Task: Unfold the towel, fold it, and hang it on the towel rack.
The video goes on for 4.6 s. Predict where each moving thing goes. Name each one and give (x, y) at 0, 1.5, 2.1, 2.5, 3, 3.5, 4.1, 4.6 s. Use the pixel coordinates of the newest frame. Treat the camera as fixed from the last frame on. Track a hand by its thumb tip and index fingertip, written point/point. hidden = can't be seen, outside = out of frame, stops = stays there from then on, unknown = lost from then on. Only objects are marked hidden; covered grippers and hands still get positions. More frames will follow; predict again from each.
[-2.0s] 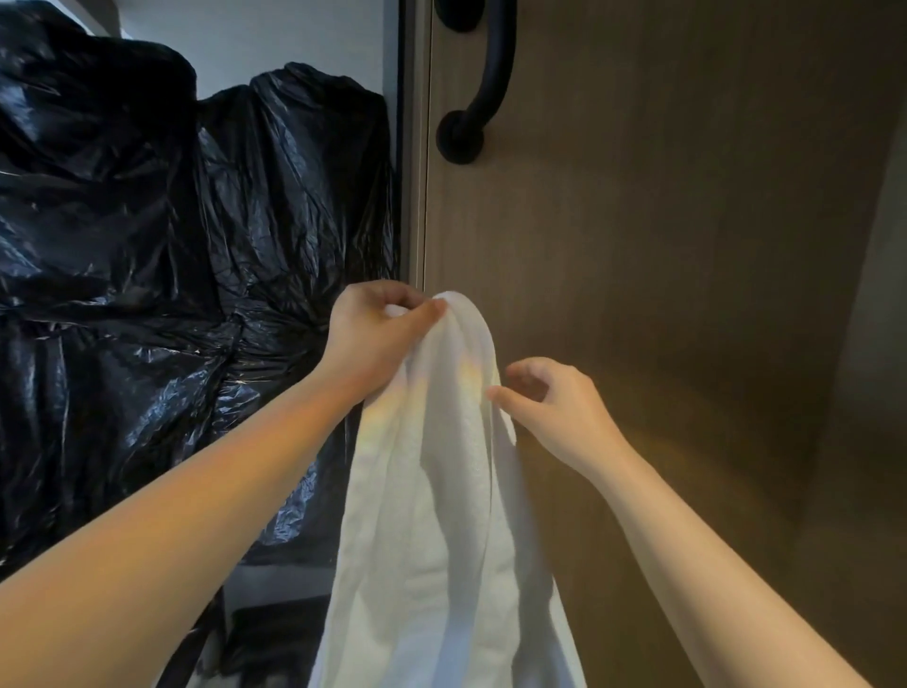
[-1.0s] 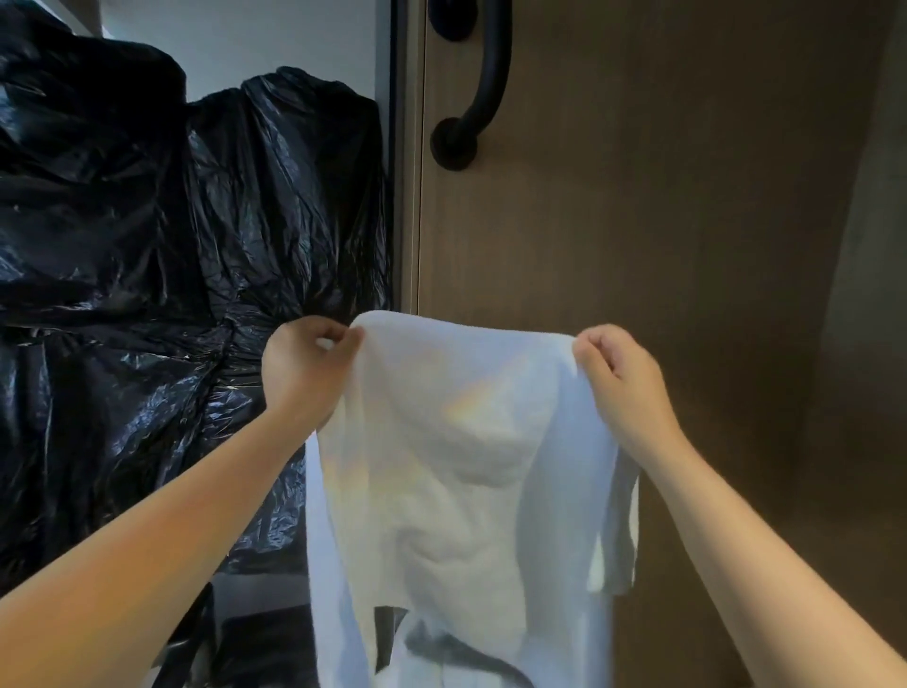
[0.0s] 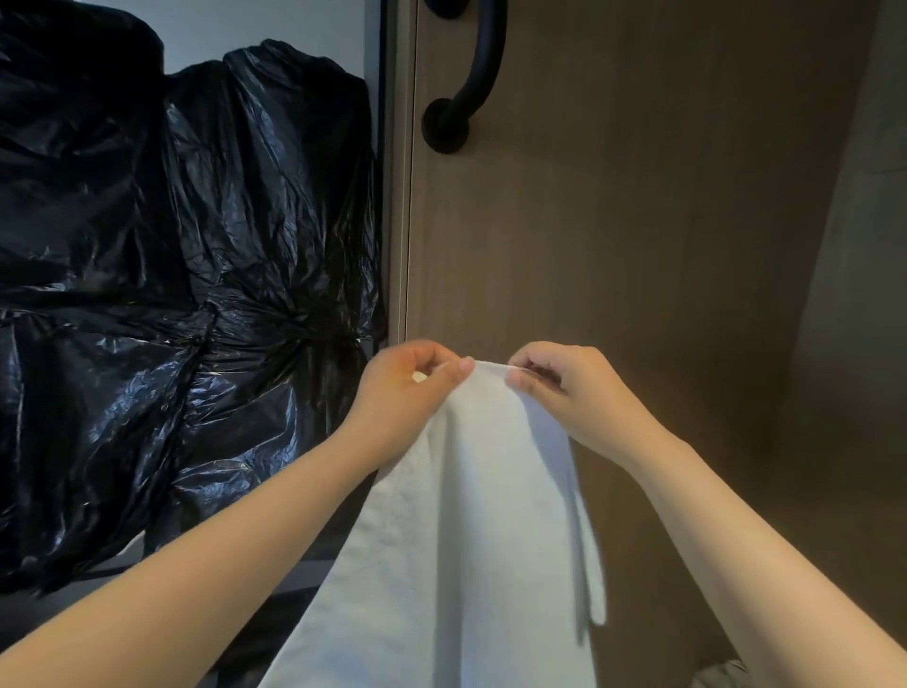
white towel: (468, 546) outside outside outside outside outside outside outside
left hand: (467, 358)/(461, 378) (457, 613)/(431, 597) (403, 633)/(418, 645) (438, 648)/(457, 648) (447, 669)/(473, 671) outside/(471, 685) (452, 655)/(460, 669) (352, 482)/(358, 505)
right hand: (507, 373)/(509, 389) (542, 606)/(532, 627) (512, 653)/(512, 677) (488, 651)/(483, 671) (484, 662)/(472, 676) (476, 667)/(470, 680) (478, 648)/(480, 670) (533, 603)/(557, 636)

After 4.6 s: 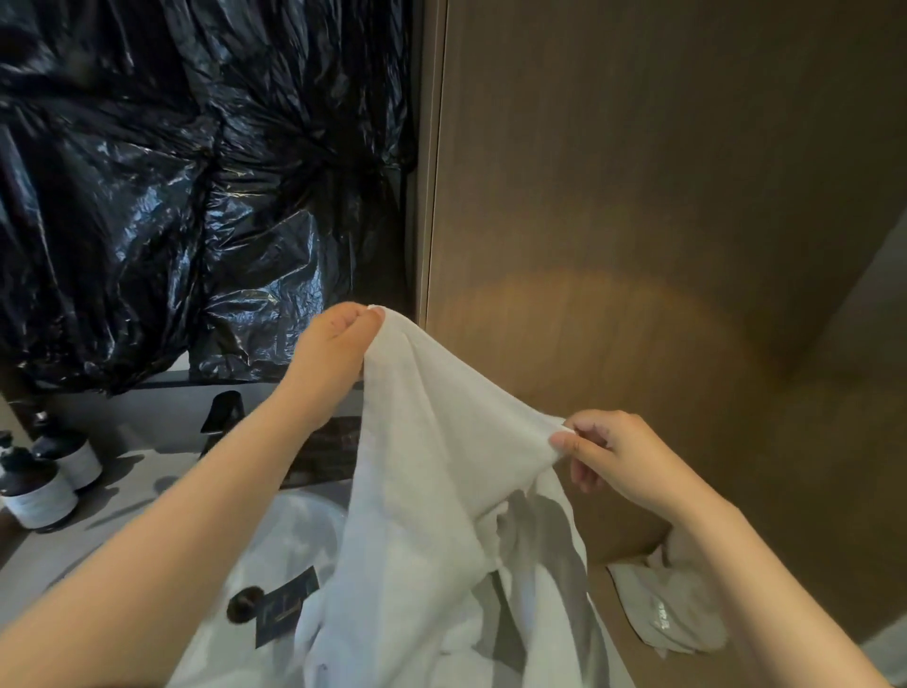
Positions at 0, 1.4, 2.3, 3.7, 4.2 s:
white towel: (439, 496) (466, 304) (493, 289) (493, 355) (502, 389)
left hand: (375, 305)/(382, 332) (325, 68)/(326, 99) (332, 42)/(342, 87) (509, 154)/(522, 175) (497, 227)/(504, 230)
right hand: (551, 434)/(571, 463) (662, 170)/(703, 222) (700, 117)/(715, 139) (550, 206)/(530, 199) (545, 239)/(576, 282)

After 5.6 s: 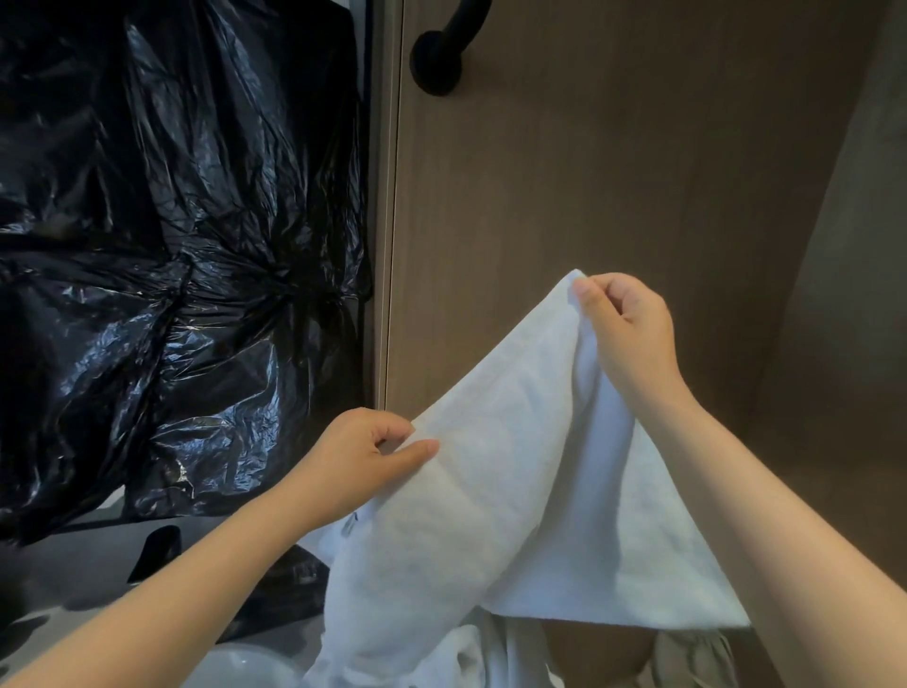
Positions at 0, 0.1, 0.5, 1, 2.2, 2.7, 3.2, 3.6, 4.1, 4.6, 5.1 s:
white towel: (524, 496) (526, 493) (539, 467) (520, 468) (484, 438) (426, 528) (418, 591) (411, 608) (426, 611) (428, 607) (443, 553)
left hand: (437, 437)/(409, 473) (427, 432)/(399, 468) (382, 388)/(350, 430) (372, 382)/(337, 409) (341, 279)/(334, 307) (450, 394)/(419, 404) (456, 460)/(432, 471) (406, 505)/(405, 514) (439, 505)/(436, 504) (443, 503)/(447, 502) (413, 507)/(403, 535)
right hand: (581, 278)/(578, 309) (590, 270)/(585, 302) (621, 241)/(615, 275) (638, 255)/(630, 283) (656, 300)/(642, 326) (547, 391)/(550, 387) (467, 491)/(461, 496) (467, 488)/(458, 499) (468, 467)/(465, 501) (471, 459)/(472, 495) (531, 381)/(524, 414)

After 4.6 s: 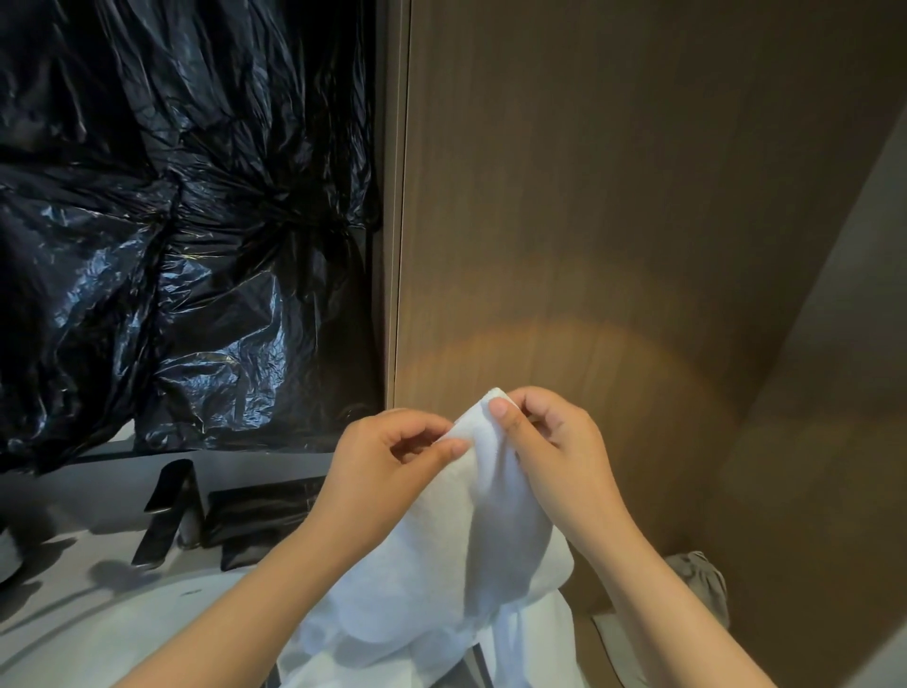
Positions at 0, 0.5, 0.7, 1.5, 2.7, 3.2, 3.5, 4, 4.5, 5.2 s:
white towel: (446, 546) (462, 493) (470, 457) (491, 348) (475, 507) (477, 549) (491, 557) (483, 590) (474, 623) (475, 630)
left hand: (462, 443)/(467, 441) (430, 446)/(419, 474) (416, 432)/(411, 451) (343, 184)/(320, 216) (357, 327)/(346, 336) (365, 386)/(356, 397) (402, 402)/(405, 419) (448, 472)/(459, 464) (458, 491)/(465, 475) (449, 507)/(460, 485)
right hand: (493, 398)/(494, 435) (564, 314)/(552, 351) (591, 270)/(587, 315) (725, 142)/(700, 194) (657, 351)/(652, 376) (634, 399)/(631, 427) (603, 412)/(598, 438) (525, 475)/(522, 493) (487, 501)/(489, 519) (489, 502)/(486, 456)

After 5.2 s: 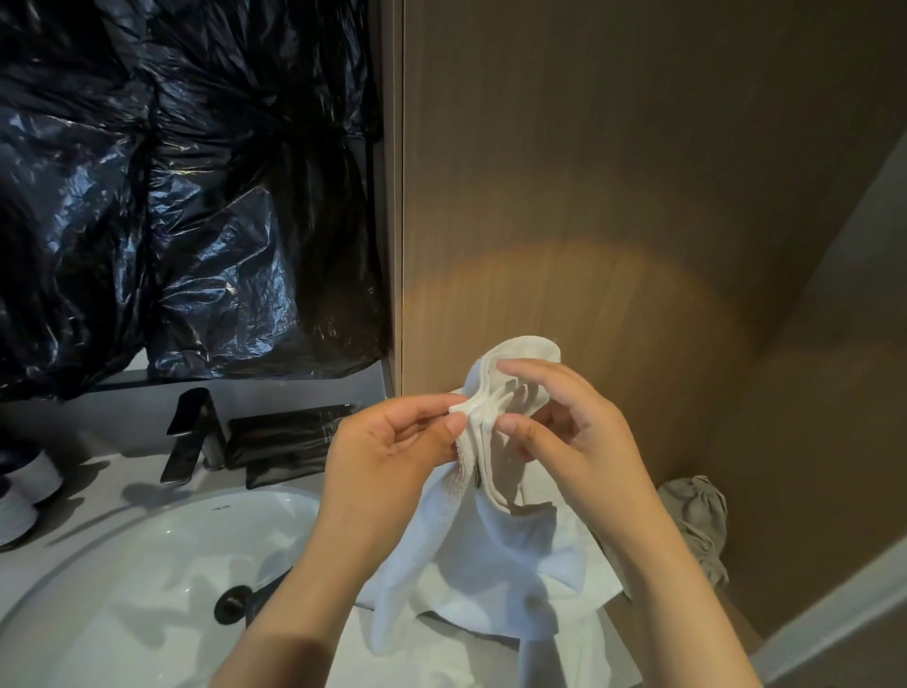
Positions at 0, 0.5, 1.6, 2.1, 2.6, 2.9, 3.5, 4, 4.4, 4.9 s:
white towel: (485, 532) (478, 539) (439, 532) (418, 435) (431, 415) (443, 418) (453, 429) (485, 450) (450, 464) (535, 623)
left hand: (459, 420)/(469, 398) (443, 417)/(454, 397) (397, 395)/(399, 359) (342, 286)/(347, 242) (364, 255)/(360, 204) (413, 264)/(412, 208) (439, 266)/(437, 199) (413, 374)/(418, 364) (398, 354)/(390, 364) (514, 494)/(506, 501)
right hand: (499, 415)/(496, 369) (475, 417)/(485, 422) (512, 415)/(531, 431) (536, 306)/(541, 311) (553, 280)/(554, 287) (547, 284)/(570, 302) (484, 266)/(479, 282) (476, 262)/(484, 287) (510, 270)/(511, 308) (618, 464)/(642, 510)

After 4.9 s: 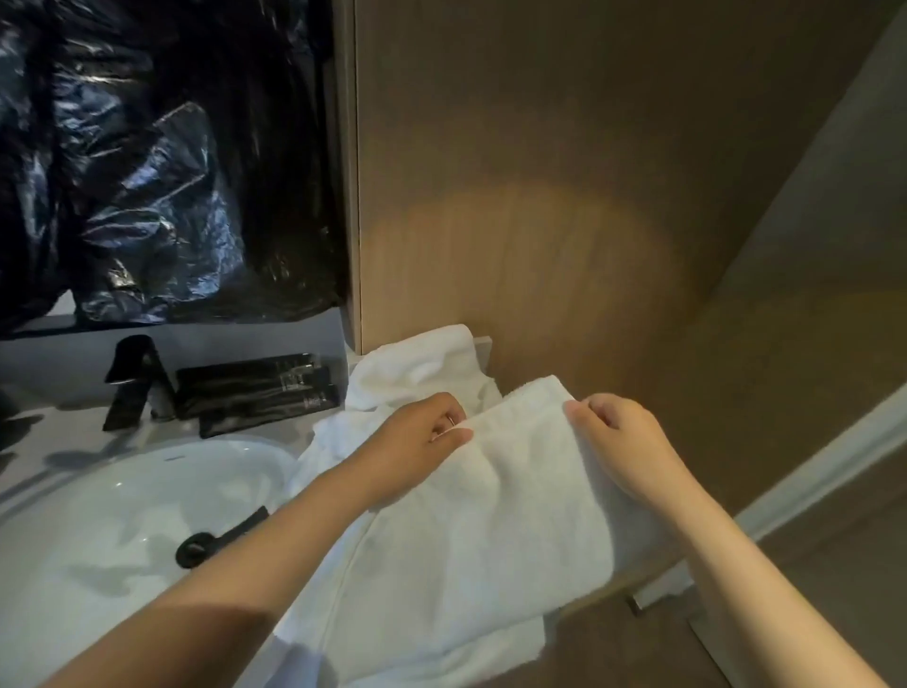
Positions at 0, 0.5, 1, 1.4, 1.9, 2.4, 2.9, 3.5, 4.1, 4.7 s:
white towel: (489, 539) (517, 549) (484, 557) (470, 558) (448, 573) (427, 570) (429, 574) (431, 577) (431, 581) (438, 586)
left hand: (472, 427)/(464, 433) (501, 469)/(499, 456) (420, 519)/(418, 501) (329, 590)/(327, 576) (312, 647)/(305, 628) (323, 601)/(316, 582) (281, 655)/(288, 657) (307, 658)/outside (313, 660)/(312, 687) (323, 651)/outside
right hand: (569, 396)/(589, 436) (617, 464)/(619, 492) (534, 489)/(528, 505) (449, 554)/(479, 585) (406, 491)/(415, 502) (415, 466)/(422, 474) (392, 492)/(400, 478) (396, 522)/(393, 500) (386, 507)/(389, 506) (390, 524)/(401, 523)

